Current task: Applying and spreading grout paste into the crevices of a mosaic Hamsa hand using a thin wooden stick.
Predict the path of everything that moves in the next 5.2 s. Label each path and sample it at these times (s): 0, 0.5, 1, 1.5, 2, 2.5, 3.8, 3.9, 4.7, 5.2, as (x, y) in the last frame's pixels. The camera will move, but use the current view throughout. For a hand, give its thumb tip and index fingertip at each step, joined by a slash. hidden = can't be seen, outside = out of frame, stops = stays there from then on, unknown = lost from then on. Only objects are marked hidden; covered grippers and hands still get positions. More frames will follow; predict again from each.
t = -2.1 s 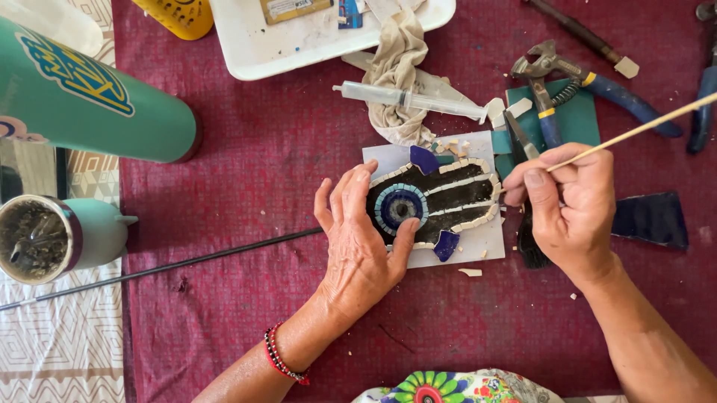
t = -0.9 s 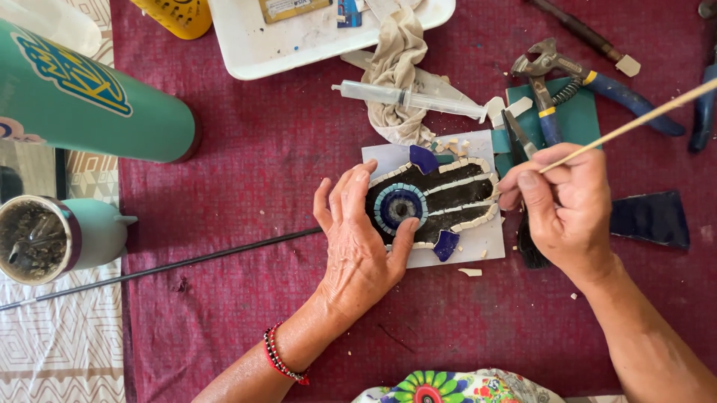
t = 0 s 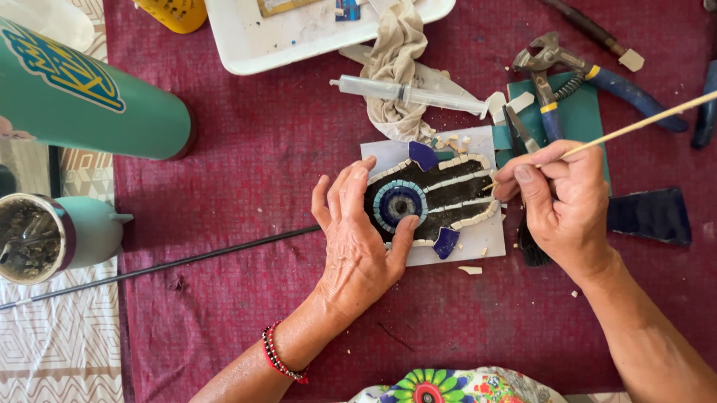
thin wooden stick: (607, 138) (612, 127) (612, 140) (613, 131) (612, 152) (613, 131) (595, 157) (594, 155) (612, 138) (601, 139)
right hand: (523, 166)/(545, 165) (522, 171)/(540, 165) (526, 165)/(545, 164) (524, 173)/(538, 165) (526, 170)/(543, 165) (523, 173)/(535, 150) (499, 182)/(509, 183) (502, 182)/(520, 179) (521, 173)/(535, 168) (510, 176)/(528, 173)

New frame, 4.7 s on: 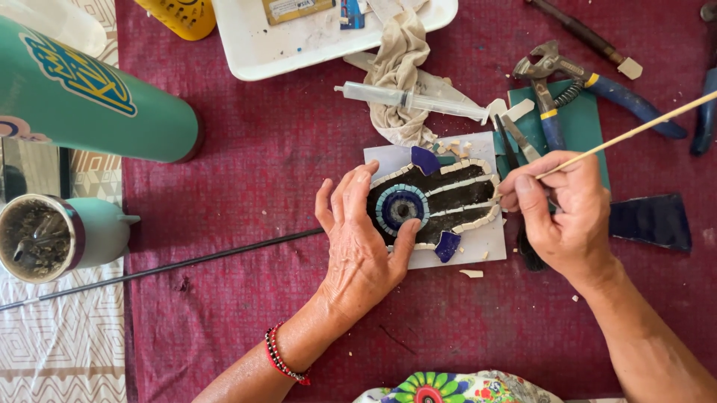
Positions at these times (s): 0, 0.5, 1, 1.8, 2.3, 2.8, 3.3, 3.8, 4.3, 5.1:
thin wooden stick: (611, 142) (599, 143) (599, 143) (599, 138) (596, 144) (596, 144) (601, 140) (596, 141) (599, 143) (602, 136)
right hand: (521, 175)/(535, 171) (511, 179)/(528, 176) (509, 179)/(512, 181) (511, 178)/(530, 172) (503, 181)/(519, 177) (503, 181)/(520, 175) (512, 178)/(532, 171) (503, 182)/(523, 176) (510, 180)/(531, 174) (509, 180)/(529, 171)

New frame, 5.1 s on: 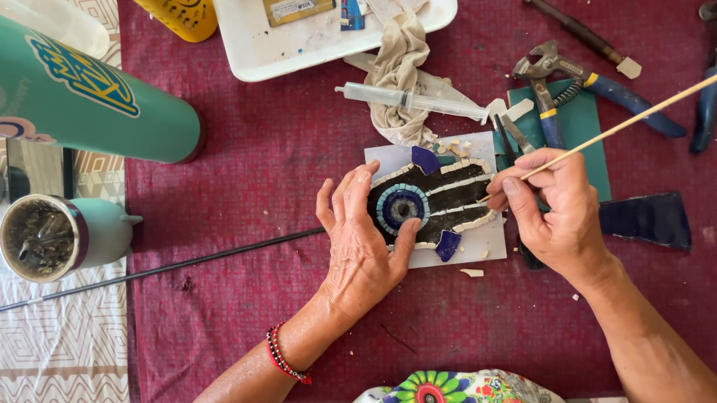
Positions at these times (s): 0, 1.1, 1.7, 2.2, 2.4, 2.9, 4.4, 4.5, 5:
thin wooden stick: (600, 137) (602, 135) (601, 142) (604, 141) (610, 151) (624, 165) (620, 160) (624, 157) (614, 147)
left hand: (413, 221)/(370, 174) (413, 220)/(369, 175) (413, 220)/(369, 175) (412, 220)/(368, 175) (413, 220)/(377, 180) (486, 196)/(490, 196) (469, 203)/(465, 217) (458, 198)/(457, 212) (380, 189)/(373, 188)
right hand: (509, 180)/(529, 172) (509, 180)/(522, 173) (508, 183)/(525, 175) (514, 177)/(502, 190) (529, 172)/(533, 171) (546, 183)/(577, 174) (533, 177)/(562, 174) (544, 171)/(571, 166) (520, 180)/(545, 175)

